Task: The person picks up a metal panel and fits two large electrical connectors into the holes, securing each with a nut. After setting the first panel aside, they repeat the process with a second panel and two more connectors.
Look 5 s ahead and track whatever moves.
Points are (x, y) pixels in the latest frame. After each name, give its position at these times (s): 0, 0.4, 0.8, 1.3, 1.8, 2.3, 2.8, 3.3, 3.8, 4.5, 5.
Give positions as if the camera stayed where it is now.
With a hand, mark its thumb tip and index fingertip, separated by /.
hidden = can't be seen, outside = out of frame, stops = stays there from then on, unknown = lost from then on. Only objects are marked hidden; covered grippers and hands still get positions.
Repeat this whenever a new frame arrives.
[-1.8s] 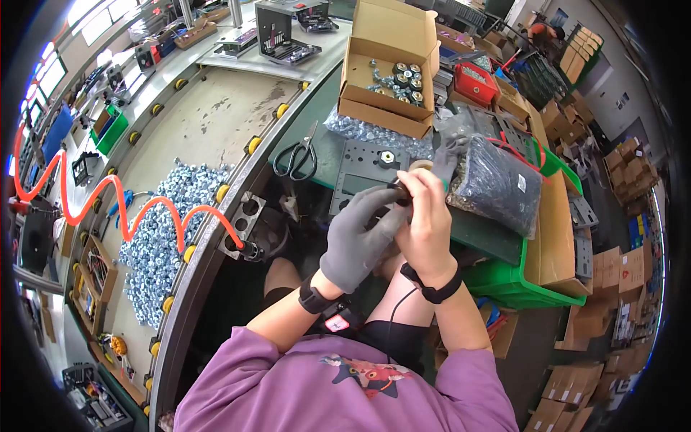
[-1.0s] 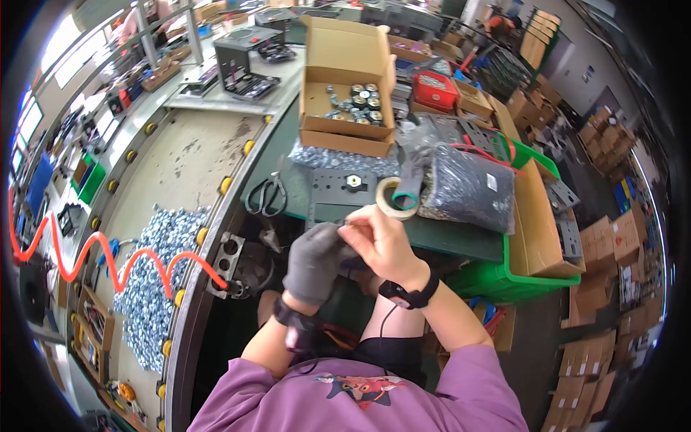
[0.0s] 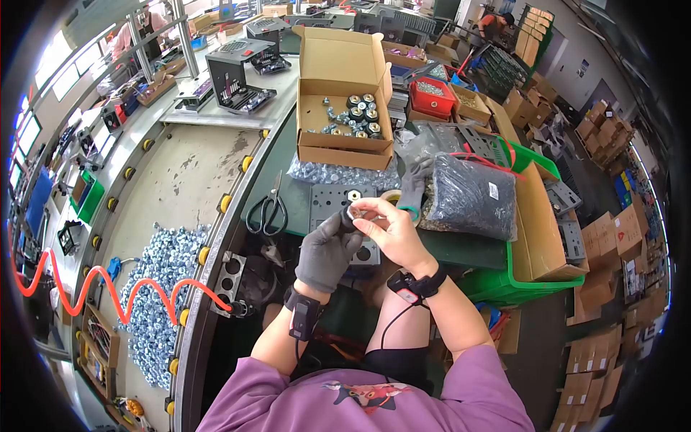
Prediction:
black and brass connector: (349, 217) (339, 224) (318, 244) (324, 255) (323, 257) (323, 255) (327, 257) (326, 258) (330, 259) (324, 251) (322, 250)
black and brass connector: (354, 198) (354, 198) (354, 198) (354, 198) (354, 198) (354, 198) (354, 198) (354, 198) (354, 198) (355, 212) (356, 223)
connector nut with black collar: (352, 213) (343, 220) (334, 235) (334, 247) (330, 247) (319, 254) (324, 257) (328, 255) (329, 259) (325, 250) (323, 249)
left hand: (354, 232)/(355, 222) (328, 230)/(339, 225) (323, 252)/(324, 242) (333, 271)/(332, 252) (311, 261)/(329, 252) (310, 253)/(330, 248) (313, 261)/(330, 258) (323, 264)/(336, 262) (321, 262)/(335, 258) (312, 252)/(329, 249) (327, 250)/(315, 228)
right hand: (351, 224)/(353, 203) (346, 228)/(348, 219) (333, 248)/(338, 236) (333, 252)/(337, 249) (332, 255)/(336, 249) (326, 263)/(329, 254) (328, 263)/(328, 255) (328, 259)/(341, 252) (345, 257)/(338, 249) (360, 220)/(356, 212) (371, 209)/(353, 208)

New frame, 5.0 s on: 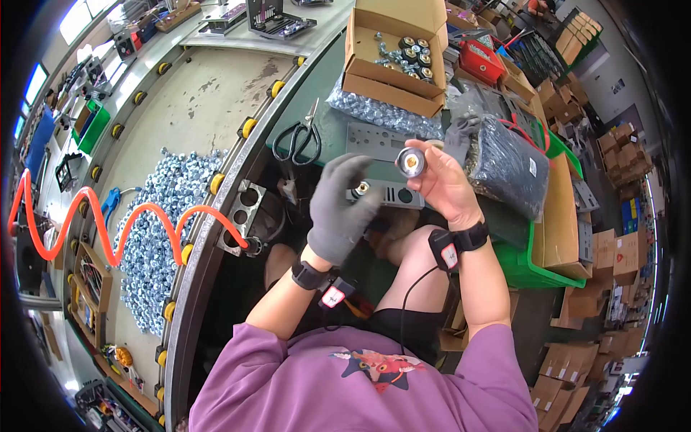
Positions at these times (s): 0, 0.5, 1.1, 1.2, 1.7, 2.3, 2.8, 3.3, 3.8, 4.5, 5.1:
black and brass connector: (361, 189) (361, 189) (361, 189) (361, 189) (361, 189) (361, 189) (361, 189) (361, 189) (361, 192) (362, 202) (368, 211)
black and brass connector: (410, 163) (437, 198) (443, 159) (422, 150) (409, 151) (322, 164) (381, 184) (399, 207) (400, 201) (402, 203) (414, 211)
connector nut with black collar: (362, 188) (362, 188) (362, 188) (362, 188) (362, 188) (362, 188) (362, 188) (362, 188) (361, 191) (362, 201) (370, 210)
connector nut with black collar: hidden hidden (437, 154) (417, 146) (387, 156) (364, 164) (393, 177) (408, 211) (409, 214) (405, 201) (419, 207)
left hand: (376, 188)/(367, 160) (413, 214)/(423, 198) (418, 170)/(421, 158) (411, 168)/(410, 154) (409, 164)/(407, 152) (334, 176)/(329, 163) (376, 179)/(391, 178) (412, 219)/(414, 212) (385, 206)/(406, 207) (401, 214)/(413, 210) (415, 221)/(422, 214)
right hand: (431, 151)/(408, 147) (424, 163)/(415, 179) (426, 160)/(440, 116) (445, 152)/(456, 125) (428, 147)/(427, 140) (370, 172)/(371, 164) (392, 189)/(397, 179) (408, 224)/(414, 214) (412, 227)/(417, 217) (416, 209)/(416, 198) (416, 208)/(432, 206)

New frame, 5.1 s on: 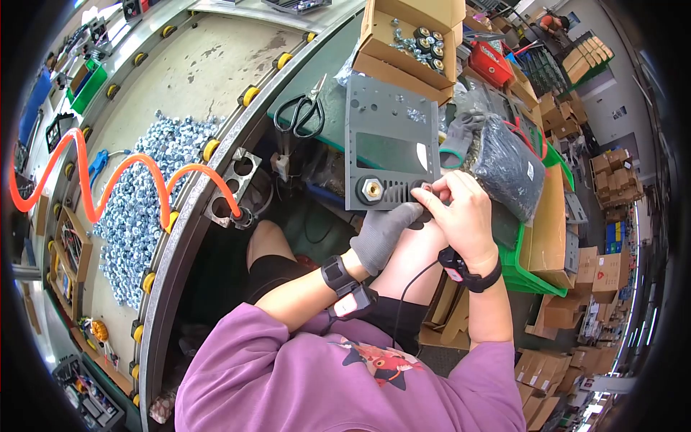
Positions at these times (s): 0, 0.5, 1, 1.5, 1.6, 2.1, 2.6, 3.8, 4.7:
grey metal panel: (393, 146) (387, 139) (457, 139) (571, 244) stops
grey metal panel: hidden hidden hidden hidden hidden (498, 56) (509, 53) (380, 113) (381, 126)
black and brass connector: (370, 190) (368, 188) (429, 172) hidden hidden hidden hidden hidden hidden
black and brass connector: (424, 192) (424, 183) (486, 194) hidden hidden hidden hidden hidden hidden
connector nut with black collar: (371, 190) (369, 188) (428, 172) hidden hidden hidden hidden hidden hidden
connector nut with black collar: (426, 190) (426, 184) (486, 195) hidden hidden hidden hidden hidden hidden
left hand: (417, 205)/(423, 200) (419, 202)/(425, 196) (473, 209)/(483, 202) (522, 248)/(527, 222) (511, 215)/(516, 189) (469, 126)/(462, 108) (501, 100)/(477, 73) (374, 174)/(394, 151) (390, 186)/(398, 156)
right hand: (420, 193)/(436, 193) (455, 216)/(445, 199) (505, 230)/(521, 201) (570, 238)/(573, 241) (575, 221)/(575, 225) (486, 110)/(493, 102) (515, 97)/(515, 65) (466, 28)/(465, 28) (484, 65)/(473, 52)

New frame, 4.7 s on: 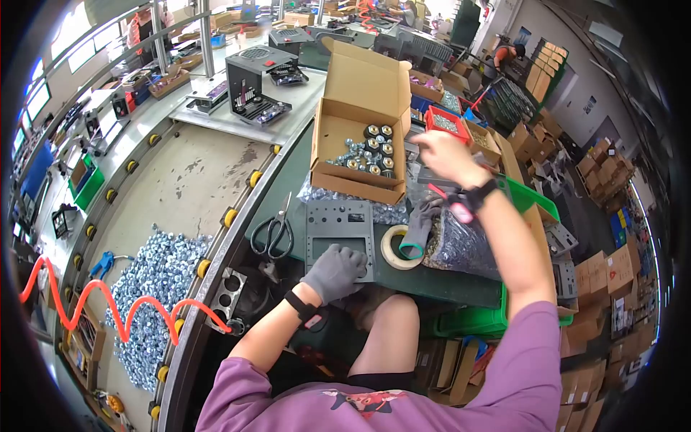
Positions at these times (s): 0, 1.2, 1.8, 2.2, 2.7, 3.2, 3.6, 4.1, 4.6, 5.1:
grey metal panel: (340, 239) (337, 265) (337, 265) (337, 265) (337, 265) (337, 265) (337, 265) (331, 260) (323, 261) (331, 258)
black and brass connector: hidden (351, 239) (341, 318) (331, 305) (337, 268) (339, 252) (289, 263) (332, 285) (325, 286) (342, 284)
connector nut with black collar: hidden hidden hidden hidden (340, 260) (343, 246) (342, 246) (335, 279) (321, 286) (342, 284)
left hand: (359, 287)/(362, 259) (341, 300)/(348, 289) (330, 341)/(323, 321) (342, 320)/(334, 308) (329, 266)/(341, 257) (325, 249)/(342, 246) (290, 268)/(293, 260) (325, 290)/(337, 280) (325, 297)/(335, 282) (330, 290)/(346, 283)
right hand: (426, 152)/(415, 141) (353, 250)/(351, 229) (368, 304)/(333, 297) (341, 277)/(337, 289) (333, 271)/(346, 224) (344, 254)/(351, 239) (341, 253)/(348, 248) (337, 287)/(341, 278) (333, 288)/(333, 277) (346, 280)/(352, 272)

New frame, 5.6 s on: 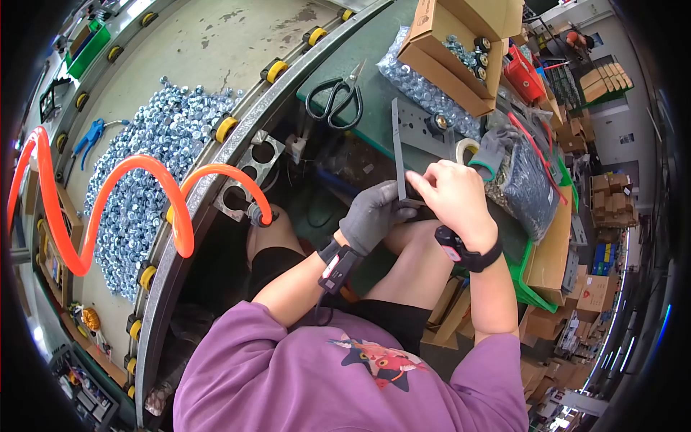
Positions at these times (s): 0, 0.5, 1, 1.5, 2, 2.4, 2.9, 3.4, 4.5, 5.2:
black and brass connector: (420, 187) (421, 190) (414, 184) (414, 182) (402, 170) (393, 166) stops
black and brass connector: (437, 123) (437, 123) (437, 123) (437, 123) (437, 123) (435, 124) (469, 184) (482, 192) (458, 150) (449, 173)
connector nut with black collar: (421, 187) (422, 190) (415, 183) (412, 182) (403, 169) (394, 165) stops
connector nut with black collar: (441, 121) (441, 121) (441, 121) (441, 121) (441, 121) hidden hidden hidden (464, 148) (458, 173)
left hand: (393, 186)/(414, 184) (400, 193)/(417, 190) (394, 186)/(415, 184) (394, 185)/(413, 183) (384, 173)/(405, 168) (358, 162)/(372, 158) (460, 210)/(479, 185) (483, 216)/(494, 197) (440, 147)/(459, 151) (431, 165)/(454, 173)
right hand: (415, 176)/(430, 183) (415, 177)/(429, 184) (417, 186)/(428, 181) (416, 171)/(427, 186) (441, 142)/(436, 158) (431, 128)/(435, 116) (496, 174)/(469, 165) (496, 165)/(484, 175) (468, 162)/(479, 142) (466, 186)/(466, 175)

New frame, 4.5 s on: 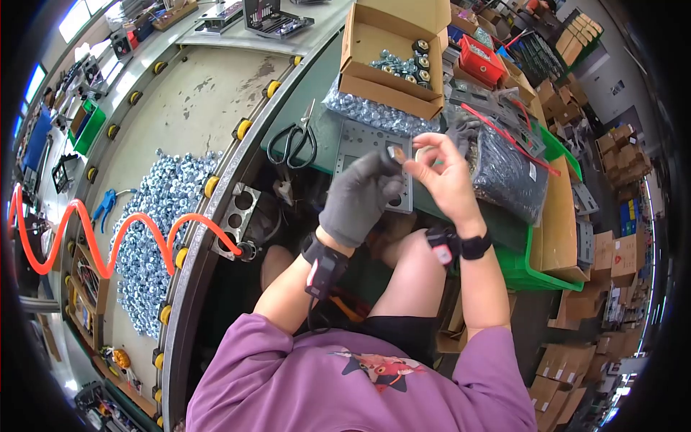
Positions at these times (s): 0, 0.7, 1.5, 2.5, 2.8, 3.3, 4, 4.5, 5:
grey metal panel: (374, 165) (374, 165) (374, 165) (366, 181) (368, 176) (364, 178) (362, 192) (356, 189) (541, 216)
black and brass connector: (346, 188) (346, 188) (346, 188) (351, 208) (348, 213) (355, 224) (364, 264) (355, 253) (448, 235)
black and brass connector: (392, 158) (387, 182) (376, 215) (397, 211) (399, 215) (407, 220) (416, 226) (415, 219) hidden
connector nut with black collar: (346, 187) (346, 187) (346, 187) (351, 207) (349, 212) (355, 224) (366, 265) (355, 254) (448, 235)
connector nut with black collar: (397, 154) (396, 178) (392, 199) (401, 231) (414, 214) (406, 220) (415, 229) (417, 216) hidden
left hand: (370, 161)/(392, 159) (366, 179)/(392, 180) (377, 229)/(383, 217) (379, 226)/(401, 224) (384, 231)/(395, 228) (394, 250)/(405, 235) (407, 275)/(412, 248) (411, 256)/(421, 242) (470, 269)/(481, 262)
right hand: (405, 166)/(415, 144) (404, 189)/(403, 179) (393, 210)/(399, 201) (397, 244)/(406, 234) (409, 228)/(417, 219) (408, 231)/(408, 212) (422, 212)/(438, 222) (446, 267)/(437, 239) (484, 282)/(518, 241)

